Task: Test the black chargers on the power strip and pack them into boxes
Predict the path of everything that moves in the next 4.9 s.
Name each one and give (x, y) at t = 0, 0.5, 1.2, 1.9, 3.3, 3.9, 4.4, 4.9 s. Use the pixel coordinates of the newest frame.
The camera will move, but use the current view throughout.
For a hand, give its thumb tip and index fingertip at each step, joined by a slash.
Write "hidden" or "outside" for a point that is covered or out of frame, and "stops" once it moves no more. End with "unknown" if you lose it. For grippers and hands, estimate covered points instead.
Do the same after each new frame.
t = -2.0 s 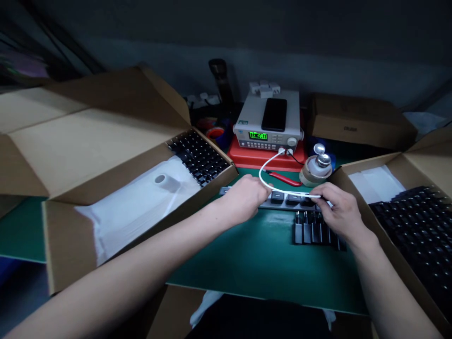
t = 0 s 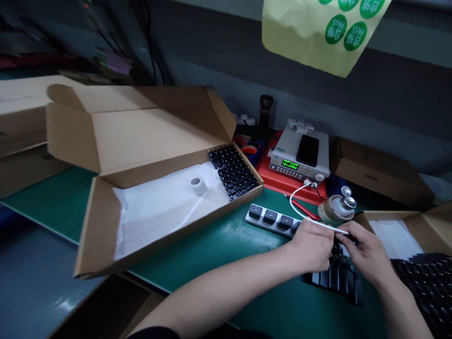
white test cable: (291, 202) (292, 201) (261, 159) (274, 154) (274, 157) (277, 156) (283, 158) (277, 156)
roll of clear film: (198, 186) (198, 186) (198, 186) (198, 186) (133, 214) (129, 217) stops
pair of black chargers: hidden (333, 250) (192, 223) (204, 167) hidden hidden hidden hidden
pair of black chargers: (356, 290) (356, 290) (356, 290) (356, 290) (356, 290) (358, 293) (345, 247) (327, 237)
left hand: (332, 253)/(327, 241) (331, 252)/(328, 241) (231, 238)/(243, 208) (214, 176)/(216, 171) (149, 216)/(147, 205) (261, 209)/(261, 211) (274, 217)/(275, 218) (265, 219)/(265, 203)
right hand: (338, 234)/(336, 235) (340, 237)/(338, 236) (252, 205)/(256, 207) (249, 208)/(254, 211) (291, 255)/(290, 240) (343, 292)/(351, 275) (349, 255)/(346, 243) (332, 238)/(325, 231)

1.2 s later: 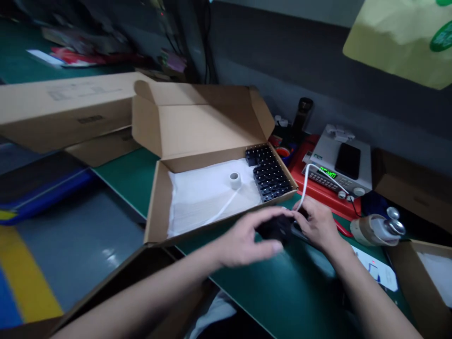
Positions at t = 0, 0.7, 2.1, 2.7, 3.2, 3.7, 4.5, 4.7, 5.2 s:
white test cable: (309, 167) (323, 163) (323, 167) (324, 165) (329, 168) (320, 165) (317, 163) (359, 162) (339, 167)
roll of clear film: (235, 181) (235, 181) (183, 198) (180, 200) stops
pair of black chargers: (275, 229) (246, 165) hidden hidden hidden hidden hidden hidden hidden
pair of black chargers: (295, 220) (295, 220) (295, 220) (295, 220) (295, 220) (297, 221) (296, 226) (299, 226) (251, 185)
pair of black chargers: (396, 328) (396, 328) (396, 328) (400, 333) (397, 280) (372, 262) (386, 268) stops
left hand: (279, 243)/(287, 213) (250, 174)/(251, 169) (194, 202)/(194, 192) (299, 217)/(298, 218) (310, 227)/(311, 228) (300, 227)/(301, 210) (294, 237)/(302, 224) (297, 240)/(307, 223) (257, 198)/(256, 179)
right hand: (292, 211)/(294, 214) (287, 213)/(290, 216) (332, 272)/(333, 256) (379, 326)/(388, 309) (395, 288)/(393, 274) (371, 262)/(364, 253) (308, 218)/(309, 220) (325, 222)/(325, 223) (324, 229)/(324, 232)

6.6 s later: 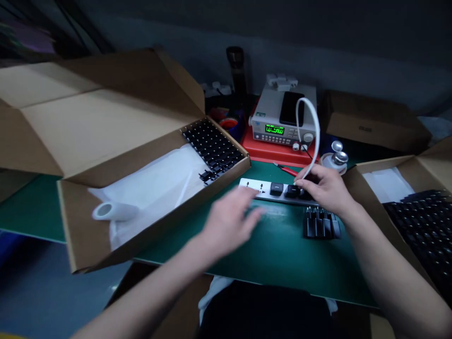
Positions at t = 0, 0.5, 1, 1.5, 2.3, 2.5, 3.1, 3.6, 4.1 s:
white test cable: (305, 100) (275, 118) (279, 117) (298, 131) (267, 164) (270, 164) (281, 165) stops
pair of black chargers: (285, 190) (285, 190) (285, 190) (285, 190) (285, 190) (285, 190) (296, 197) (189, 162) hidden
pair of black chargers: (312, 227) (316, 228) (249, 194) (255, 185) (258, 187) (256, 186) (250, 184) stops
left hand: (262, 208)/(259, 196) (315, 239)/(317, 219) (243, 205)/(255, 193) (245, 183)/(262, 183) (248, 189)/(264, 175) (271, 194)/(276, 182) (291, 205)/(302, 190) (188, 172)/(189, 158) (208, 168)/(215, 157)
right hand: (296, 180)/(298, 181) (294, 187)/(295, 190) (294, 186)/(295, 190) (316, 186)/(314, 186) (314, 188)/(309, 189) (319, 184)/(315, 185) (332, 191)/(330, 190) unknown

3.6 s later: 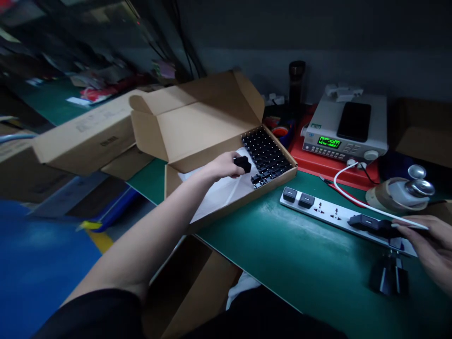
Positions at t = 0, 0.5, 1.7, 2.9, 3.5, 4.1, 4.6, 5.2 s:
white test cable: (332, 182) (331, 182) (334, 184) (333, 185) (408, 131) (329, 128) (335, 131) (386, 121)
pair of black chargers: (372, 225) (372, 225) (372, 225) (372, 225) (402, 273) (236, 160) (242, 155) hidden
pair of black chargers: (389, 278) (389, 278) (342, 213) (332, 211) stops
left hand: (243, 174)/(244, 162) (263, 175)/(269, 165) (330, 218)/(343, 221) (363, 228)/(367, 228) (384, 268)/(401, 263) (240, 171)/(239, 151) (238, 166)/(244, 154) (323, 215)/(317, 207)

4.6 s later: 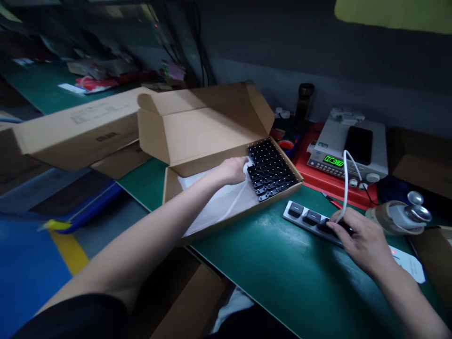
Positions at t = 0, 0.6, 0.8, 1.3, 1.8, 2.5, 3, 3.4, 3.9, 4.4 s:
white test cable: (345, 153) (394, 151) (394, 155) (364, 156) (348, 166) (320, 187) stops
pair of black chargers: (333, 226) (333, 226) (333, 226) (333, 226) (333, 226) (333, 226) (333, 226) (350, 241) stops
left hand: (244, 176)/(250, 163) (327, 232)/(321, 224) (327, 233)/(322, 224) (328, 234)/(323, 224) (328, 234)/(324, 225) (327, 233)/(324, 224) (326, 231)/(327, 224) (347, 252)/(352, 229) (340, 250)/(343, 238) (341, 251)/(345, 238)
right hand: (330, 220)/(331, 223) (361, 220)/(361, 220) (361, 228)/(361, 230) (358, 229)/(358, 234) (363, 231)/(357, 233) (363, 231)/(351, 232) (362, 230)/(359, 233) (365, 232)/(362, 234) (359, 234)/(355, 235) (360, 234)/(355, 237)

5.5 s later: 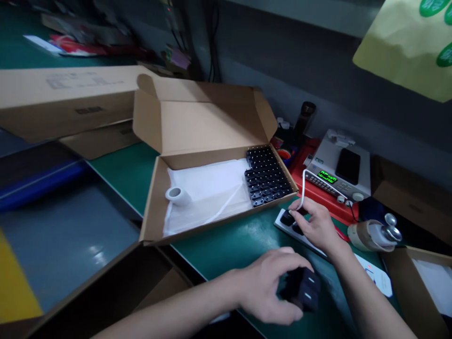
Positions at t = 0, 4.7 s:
white test cable: (305, 171) (359, 183)
left hand: (300, 321)/(313, 278) (385, 319)/(379, 304)
right hand: (293, 210)/(291, 211) outside/(370, 323)

